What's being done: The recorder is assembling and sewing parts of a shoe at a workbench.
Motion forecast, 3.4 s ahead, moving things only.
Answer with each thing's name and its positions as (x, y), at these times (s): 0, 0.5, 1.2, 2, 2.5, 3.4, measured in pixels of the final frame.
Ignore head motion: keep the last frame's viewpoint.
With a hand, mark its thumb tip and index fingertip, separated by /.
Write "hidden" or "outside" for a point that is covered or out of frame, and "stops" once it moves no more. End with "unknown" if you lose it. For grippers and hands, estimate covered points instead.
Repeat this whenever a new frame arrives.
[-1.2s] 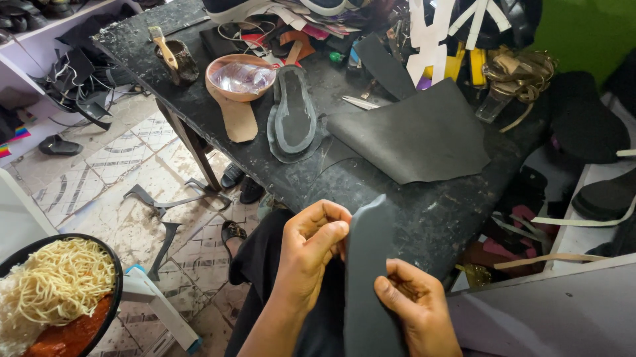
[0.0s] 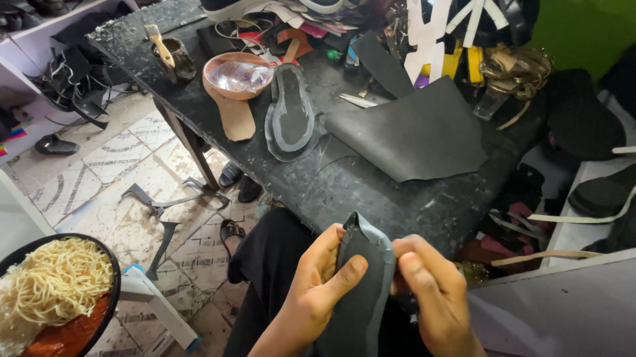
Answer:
left hand: (363, 259)/(370, 245) (372, 278)/(370, 268) (368, 272)/(366, 264) (363, 274)/(366, 265) (371, 276)/(368, 264) (379, 282)/(368, 268)
right hand: (409, 257)/(382, 263) (390, 290)/(357, 271) (408, 294)/(393, 262) (409, 296)/(387, 262) (392, 271)/(389, 251) (392, 259)/(395, 244)

